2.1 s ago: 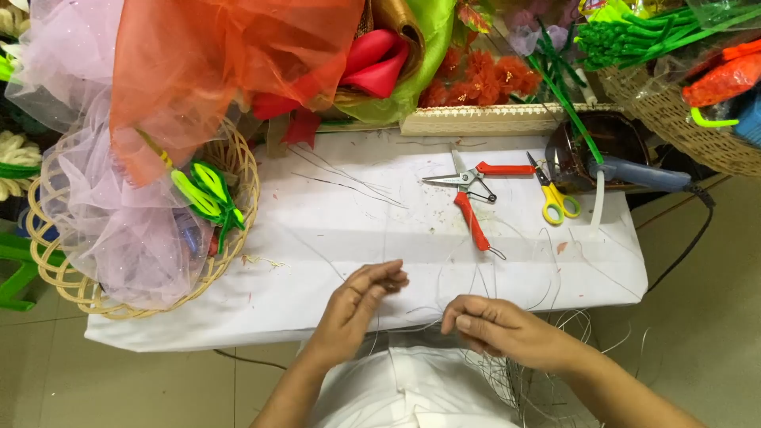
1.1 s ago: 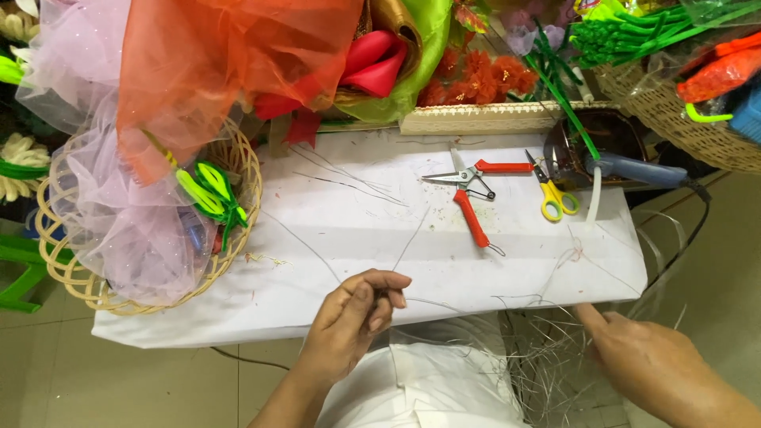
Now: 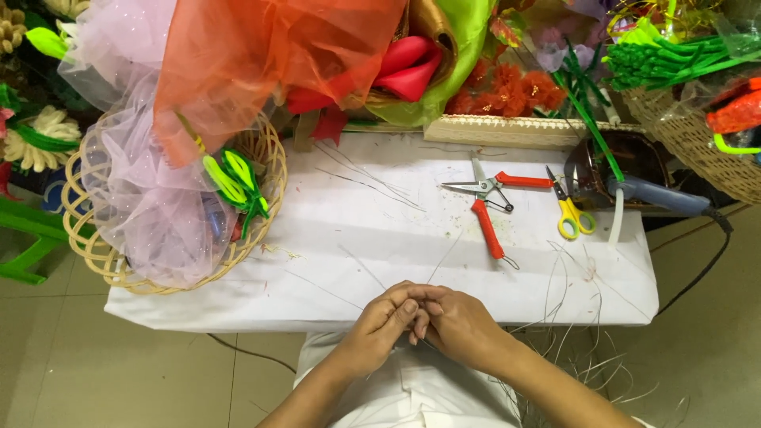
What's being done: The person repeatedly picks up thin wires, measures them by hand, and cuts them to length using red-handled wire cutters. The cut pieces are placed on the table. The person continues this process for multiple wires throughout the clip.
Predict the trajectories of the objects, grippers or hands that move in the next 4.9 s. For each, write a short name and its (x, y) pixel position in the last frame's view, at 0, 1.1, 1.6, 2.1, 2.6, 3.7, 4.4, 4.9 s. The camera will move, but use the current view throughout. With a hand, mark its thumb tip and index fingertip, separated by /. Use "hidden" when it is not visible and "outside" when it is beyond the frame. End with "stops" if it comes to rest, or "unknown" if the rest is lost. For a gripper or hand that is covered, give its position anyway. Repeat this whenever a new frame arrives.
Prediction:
long thin wire: (416, 316) (424, 299) (438, 224) (409, 196) (389, 237) (355, 258) (379, 260) (398, 251)
short thin wire pieces: (434, 271) (429, 266) (415, 290) (368, 272) (377, 261) (294, 180) (370, 198) (403, 222)
left hand: (415, 301)/(443, 292) (397, 295)/(425, 294) (398, 332)/(425, 323) (345, 304)/(372, 292) (362, 288)/(385, 277) (313, 194)/(316, 164) (373, 223)/(369, 190) (409, 264)/(430, 251)
right hand: (415, 323)/(423, 334) (431, 294)/(419, 286) (436, 251)/(417, 260) (418, 272)/(411, 238) (416, 288)/(396, 288) (419, 341)/(402, 329) (394, 281)/(383, 271) (405, 188)/(386, 211)

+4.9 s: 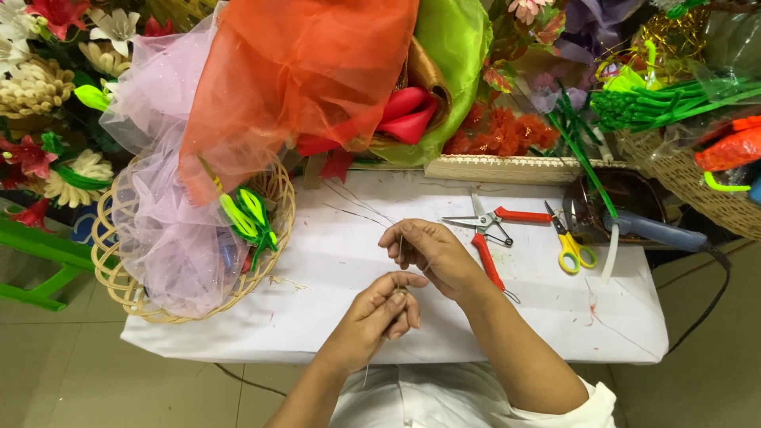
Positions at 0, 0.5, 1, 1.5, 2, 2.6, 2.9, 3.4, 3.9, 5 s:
long thin wire: (395, 283) (402, 275) (414, 264) (418, 253) (424, 249) (429, 251) (441, 250) (430, 249) (415, 252) (402, 245)
short thin wire pieces: (400, 256) (405, 248) (412, 243) (420, 229) (422, 225) (428, 227) (440, 224) (429, 219) (396, 188) (368, 180)
left hand: (404, 296)/(425, 283) (400, 270)/(416, 257) (416, 261)/(431, 248) (422, 248)/(436, 240) (425, 246)/(445, 249) (434, 253)/(451, 250) (445, 264)/(463, 256) (432, 256)/(446, 259) (406, 218)/(417, 222) (383, 207)/(391, 213)
right hand: (401, 224)/(384, 245) (409, 205)/(393, 232) (395, 207)/(384, 217) (405, 194)/(389, 199) (412, 183)/(398, 188) (422, 185)/(406, 195) (435, 158)/(420, 168) (412, 154)/(402, 170) (444, 211)/(426, 203) (479, 267)/(506, 230)

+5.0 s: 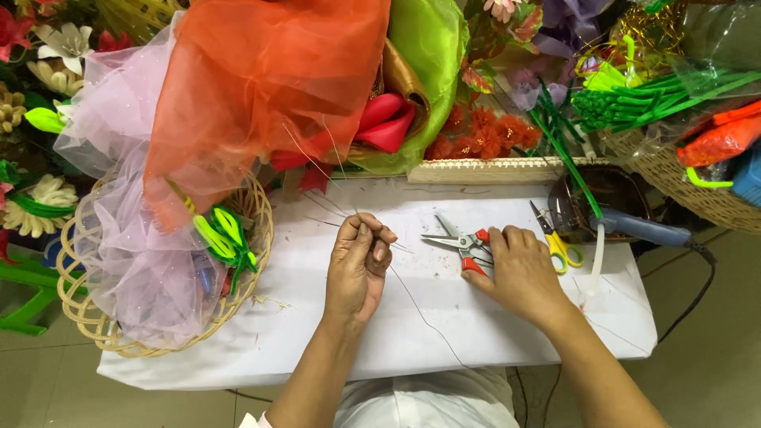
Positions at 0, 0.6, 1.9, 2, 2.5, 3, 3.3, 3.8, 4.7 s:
red-handled wire cutters: (470, 247) (453, 349) (406, 283) (408, 280) (412, 285) (406, 282) (407, 270) (412, 265) (424, 262)
long thin wire: (386, 262) (377, 244) (368, 212) (372, 210) (373, 210) (371, 215) (378, 207) hidden hidden
short thin wire pieces: (347, 196) (347, 187) (322, 188) (325, 189) (314, 201) (312, 203) (319, 202) (324, 204) (321, 247)
left hand: (365, 223)/(373, 229) (368, 214)/(375, 216) (345, 210)/(353, 212) (344, 212)/(354, 214) (343, 218)/(353, 220) (341, 221)/(353, 224) (346, 221)/(358, 223) (343, 220)/(356, 223) (337, 244)/(345, 247)
right hand: (468, 274)/(493, 234) (457, 387)/(435, 378) (410, 300)/(388, 312) (413, 301)/(394, 316) (413, 309)/(397, 320) (409, 308)/(393, 317) (412, 289)/(390, 304) (407, 296)/(404, 302) (436, 285)/(420, 301)

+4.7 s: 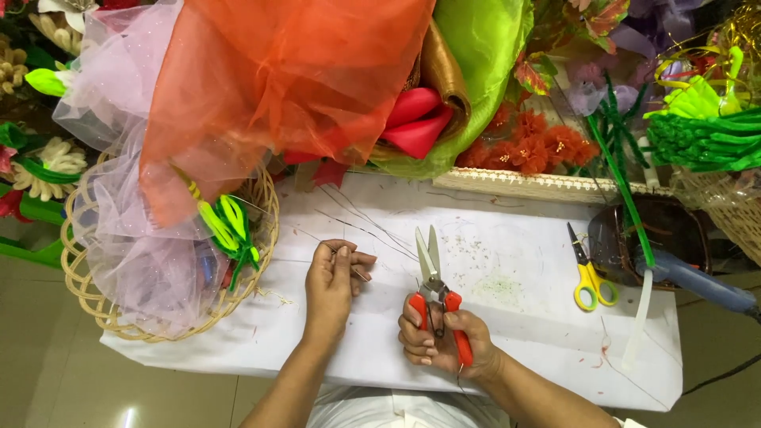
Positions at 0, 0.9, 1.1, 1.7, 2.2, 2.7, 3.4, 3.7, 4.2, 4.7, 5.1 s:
red-handled wire cutters: (434, 300) (408, 380) (407, 383) (406, 385) (405, 388) (406, 388) (405, 386) (406, 385) (406, 386) (529, 315) (495, 243)
long thin wire: hidden (425, 344) (425, 344) (425, 344) (425, 344) (425, 344) (425, 344) (425, 344) (426, 322) (390, 343) (387, 351)
short thin wire pieces: (327, 247) (406, 262) (406, 254) (390, 251) (377, 240) (376, 226) (408, 251) stops
left hand: (344, 247)/(352, 251) (421, 269)/(433, 271) (417, 271)/(421, 270) (404, 256)/(403, 253) (380, 252)/(397, 238) (390, 240)/(386, 214) (375, 250)/(385, 230) (366, 287)/(380, 279) (414, 326)/(420, 333) (407, 333)/(410, 338) (398, 322)/(399, 328)
right hand: (445, 320)/(424, 329) (430, 412)/(401, 405) (427, 415)/(403, 408) (426, 417)/(402, 410) (428, 418)/(401, 412) (428, 419)/(399, 412) (430, 418)/(397, 409) (430, 420)/(399, 410) (430, 418)/(399, 411) (522, 354)/(487, 308) (474, 265)/(511, 233)

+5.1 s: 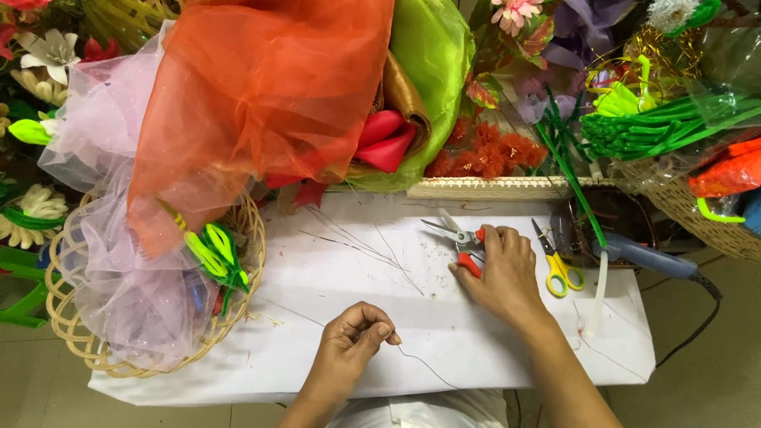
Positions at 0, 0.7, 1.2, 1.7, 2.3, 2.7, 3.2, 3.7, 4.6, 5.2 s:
long thin wire: (378, 340) (380, 341) (366, 334) (359, 277) (380, 311) (389, 309) (403, 307) (384, 311) (382, 311) (382, 301)
short thin wire pieces: (392, 254) (392, 254) (374, 256) (390, 271) stops
left hand: (388, 325)/(389, 330) (408, 332)/(405, 339) (392, 318)/(392, 325) (371, 261)/(373, 264) (404, 302)/(435, 294) (428, 333)/(449, 335) (394, 310)/(399, 267) (379, 276)/(396, 253) (370, 260)/(388, 258) (366, 261)/(377, 258)
right hand: (453, 266)/(482, 234) (394, 261)/(402, 243) (420, 269)/(414, 267) (429, 352)/(419, 351) (433, 321)/(419, 324) (418, 334)/(400, 321) (426, 337)/(416, 345) (412, 336)/(397, 333) (408, 337)/(405, 356) (422, 333)/(415, 343)

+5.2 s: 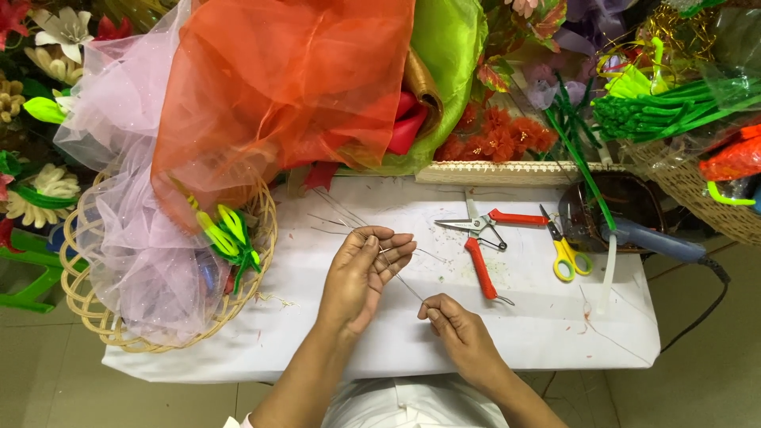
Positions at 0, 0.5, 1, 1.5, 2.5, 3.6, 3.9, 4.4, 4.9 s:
left hand: (376, 240)/(387, 236) (371, 236)/(388, 237) (371, 236)/(390, 230) (367, 236)/(373, 236) (361, 238)/(367, 225) (375, 242)/(397, 227) (357, 243)/(376, 229) (379, 246)/(375, 224) (379, 240)/(382, 226)

